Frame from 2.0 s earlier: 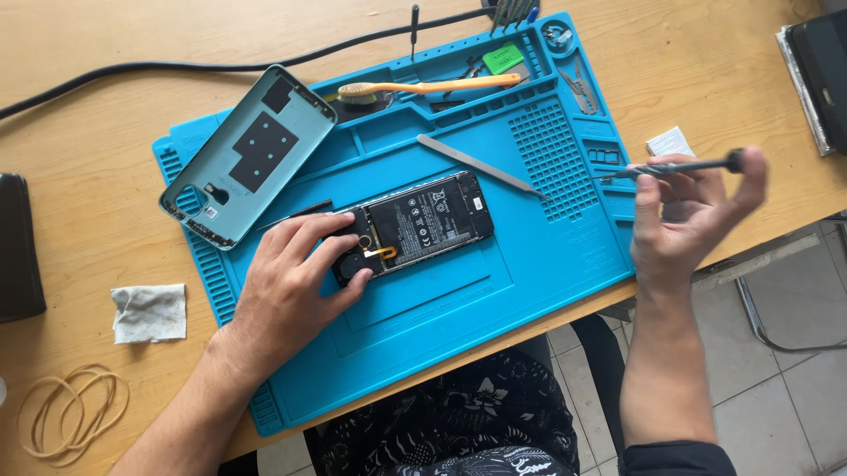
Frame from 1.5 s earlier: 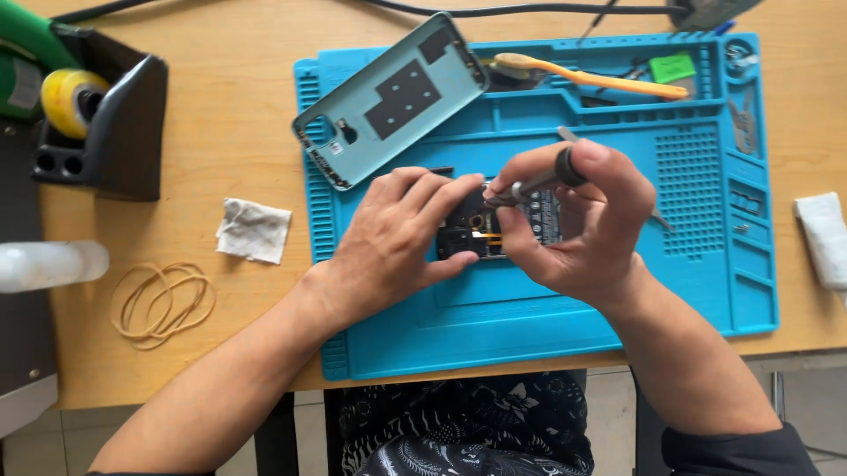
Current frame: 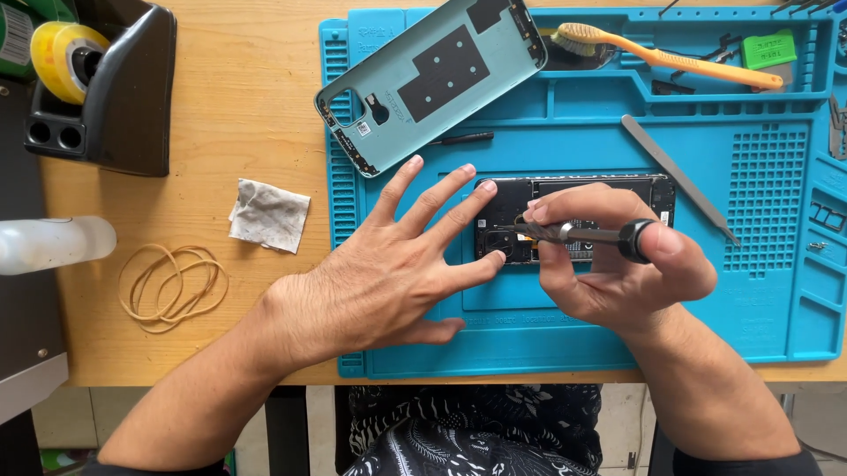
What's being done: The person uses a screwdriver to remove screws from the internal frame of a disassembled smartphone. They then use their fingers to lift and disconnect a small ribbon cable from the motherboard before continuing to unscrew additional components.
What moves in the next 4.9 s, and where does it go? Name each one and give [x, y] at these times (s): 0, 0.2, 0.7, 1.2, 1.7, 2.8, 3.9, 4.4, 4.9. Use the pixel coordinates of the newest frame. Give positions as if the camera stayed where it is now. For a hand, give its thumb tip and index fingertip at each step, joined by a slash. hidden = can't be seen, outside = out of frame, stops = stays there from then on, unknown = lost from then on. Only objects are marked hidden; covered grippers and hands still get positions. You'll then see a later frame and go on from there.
grey precision screwdriver with black cap: [580, 234] [560, 230] [538, 228] [522, 223] [518, 224] [521, 222] [529, 231] [575, 203] [592, 191]
opened black smartphone with exposed battery: [576, 219] [575, 220] [571, 219] [570, 221] [571, 222] [569, 221] [572, 224] [618, 220] [613, 215]
left hand: [454, 328]/[493, 258] [452, 338]/[494, 260] [456, 337]/[488, 263] [458, 318]/[491, 260] [459, 314]/[493, 262] [457, 310]/[493, 258] [499, 268]/[487, 188] [538, 260]/[527, 187] [528, 241]/[548, 162]
right hand: [547, 243]/[648, 247] [536, 240]/[622, 233] [520, 237]/[583, 225] [519, 234]/[550, 214] [521, 243]/[548, 213] [507, 236]/[548, 211] [512, 250]/[521, 197] [555, 225]/[568, 176] [568, 206]/[621, 159]

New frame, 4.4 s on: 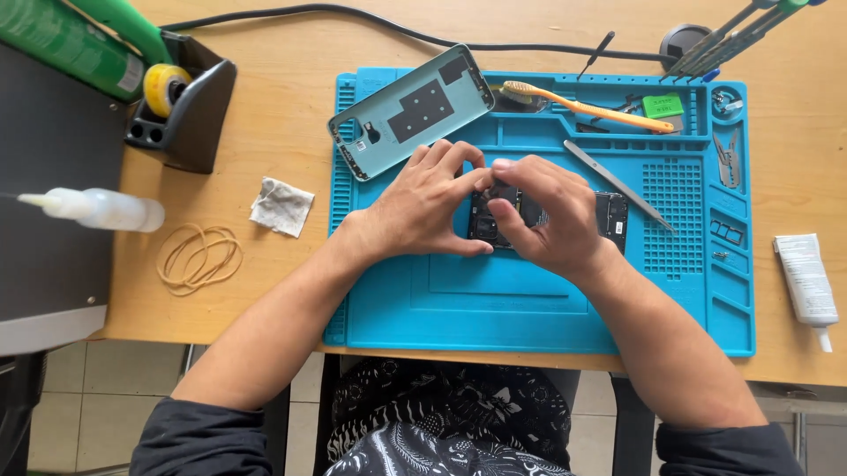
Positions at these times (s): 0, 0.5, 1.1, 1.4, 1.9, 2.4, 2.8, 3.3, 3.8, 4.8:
grey precision screwdriver with black cap: [496, 186] [512, 183] [504, 173] [497, 171] [505, 173] [506, 166] [508, 164] [510, 167] stops
left hand: [489, 250]/[479, 191] [483, 236]/[496, 174] [484, 247]/[493, 172] [484, 247]/[492, 174] [485, 248]/[491, 175] [485, 246]/[491, 176] [486, 245]/[500, 168] stops
right hand: [485, 204]/[489, 166] [502, 198]/[524, 156] [492, 208]/[525, 155] [499, 189]/[515, 151] [496, 190]/[526, 153] [495, 188]/[524, 142] [500, 186]/[525, 139] [504, 188]/[528, 142] [505, 191]/[530, 144] [503, 191]/[531, 150]

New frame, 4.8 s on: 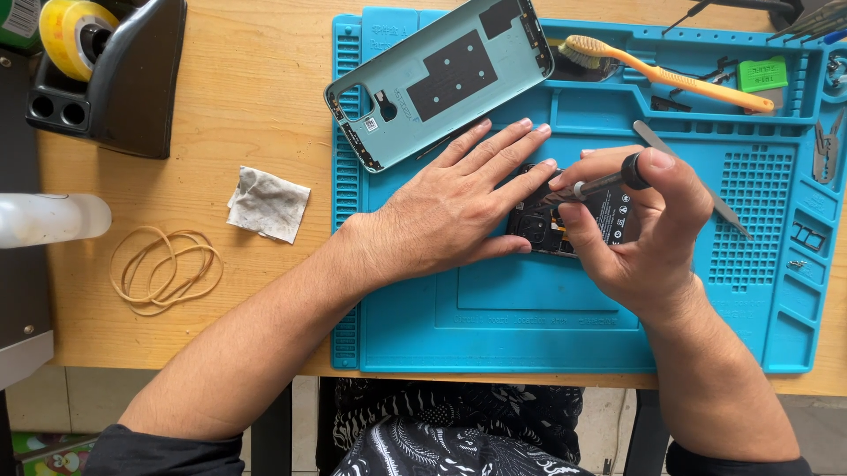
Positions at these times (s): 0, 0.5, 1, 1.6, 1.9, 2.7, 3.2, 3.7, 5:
grey precision screwdriver with black cap: [594, 185] [593, 187] [590, 190] [589, 190] [589, 188] [581, 191] [581, 190] [578, 193] [568, 194]
right hand: [569, 203]/[640, 167] [555, 210]/[641, 172] [560, 209]/[636, 175] [557, 210]/[633, 174] [558, 214]/[638, 175] [567, 215]/[629, 175] [565, 215]/[625, 175] [552, 217]/[614, 176] [544, 220]/[605, 160]

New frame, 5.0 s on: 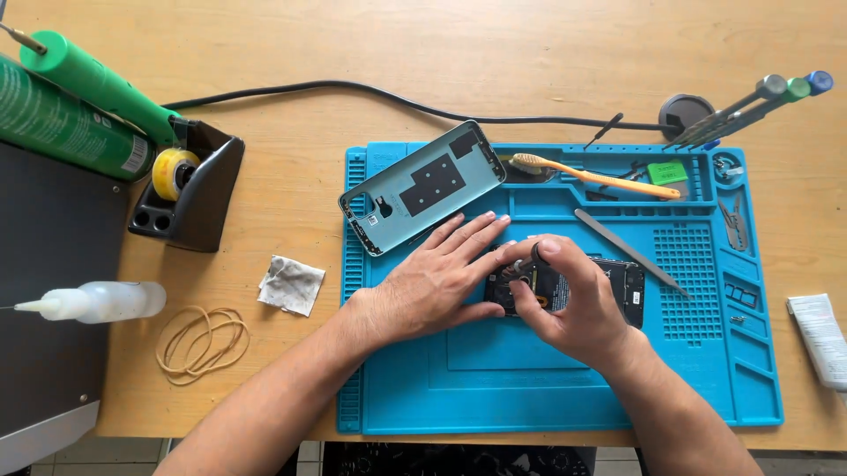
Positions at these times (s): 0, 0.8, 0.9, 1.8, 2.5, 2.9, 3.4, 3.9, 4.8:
grey precision screwdriver with black cap: [521, 264] [481, 331] [487, 321] [525, 254] [529, 258] [526, 260] [528, 259] [524, 258] [518, 261]
left hand: [503, 314]/[520, 246] [494, 298]/[516, 250] [495, 302]/[518, 250] [505, 314]/[517, 244] [503, 314]/[516, 243] [504, 315]/[514, 241] [506, 314]/[516, 242] [503, 315]/[514, 245] [503, 323]/[516, 239]
right hand: [510, 286]/[539, 239] [462, 344]/[465, 347] [473, 333]/[475, 334] [505, 272]/[545, 228] [517, 272]/[552, 239] [516, 275]/[543, 242] [507, 275]/[542, 244] [509, 276]/[544, 238] [502, 276]/[518, 243]

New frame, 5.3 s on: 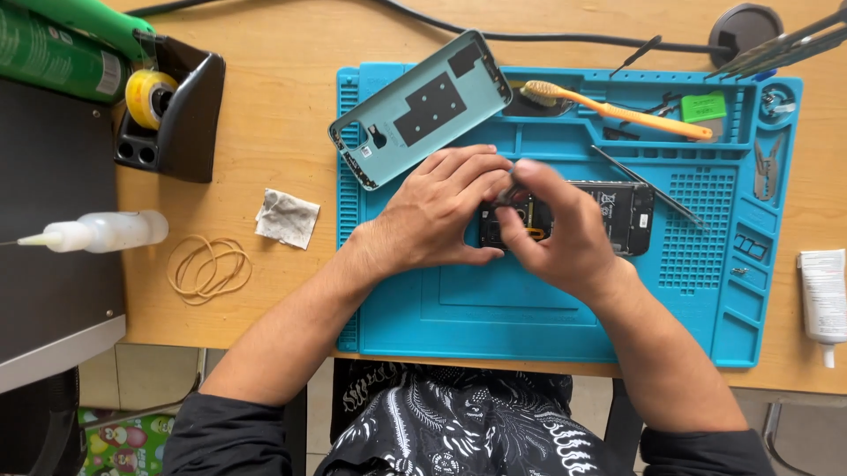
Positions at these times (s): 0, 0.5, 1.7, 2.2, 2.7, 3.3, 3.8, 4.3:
grey precision screwdriver with black cap: [512, 190] [518, 201] [512, 219] [510, 223] [512, 215] [518, 206] [519, 208] [514, 214]
opened black smartphone with exposed battery: [566, 217] [562, 231] [571, 248] [571, 248] [571, 248] [560, 237] stops
left hand: [498, 252]/[504, 179] [497, 261]/[510, 187] outside [743, 443]/[767, 418] unknown
right hand: [502, 209]/[523, 162] [506, 218]/[529, 179] [500, 237]/[515, 204] [502, 237]/[513, 205] [505, 225]/[527, 184] [508, 223]/[537, 177] [505, 224]/[536, 187] [498, 225]/[525, 195]

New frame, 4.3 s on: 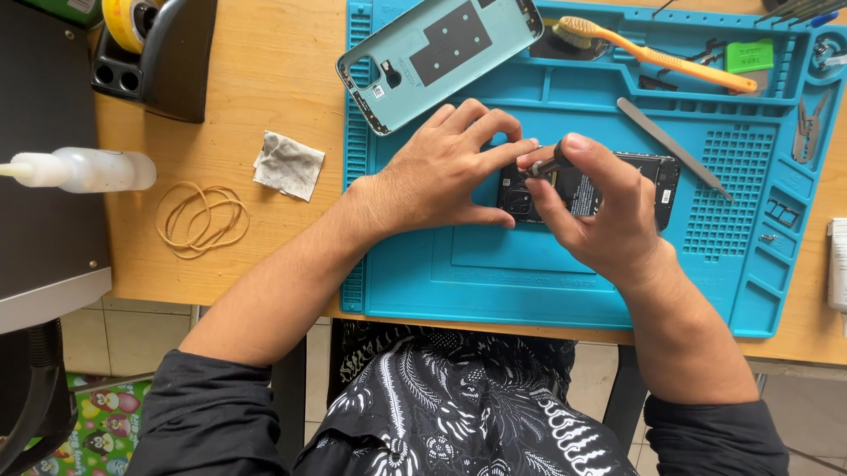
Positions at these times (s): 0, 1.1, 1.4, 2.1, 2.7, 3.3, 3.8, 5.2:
grey precision screwdriver with black cap: [545, 164] [546, 171] [552, 168] [719, 319] outside outside outside [745, 340]
opened black smartphone with exposed battery: [588, 190] [588, 189] [589, 193] [555, 223] stops
left hand: [509, 226]/[533, 147] [508, 232]/[531, 146] [508, 233]/[533, 147] [494, 261]/[518, 177] [505, 254]/[510, 197] stops
right hand: [524, 179]/[562, 139] [527, 181]/[568, 157] [538, 179]/[588, 152] [695, 312]/[789, 329] outside outside outside [694, 315]/[673, 288]

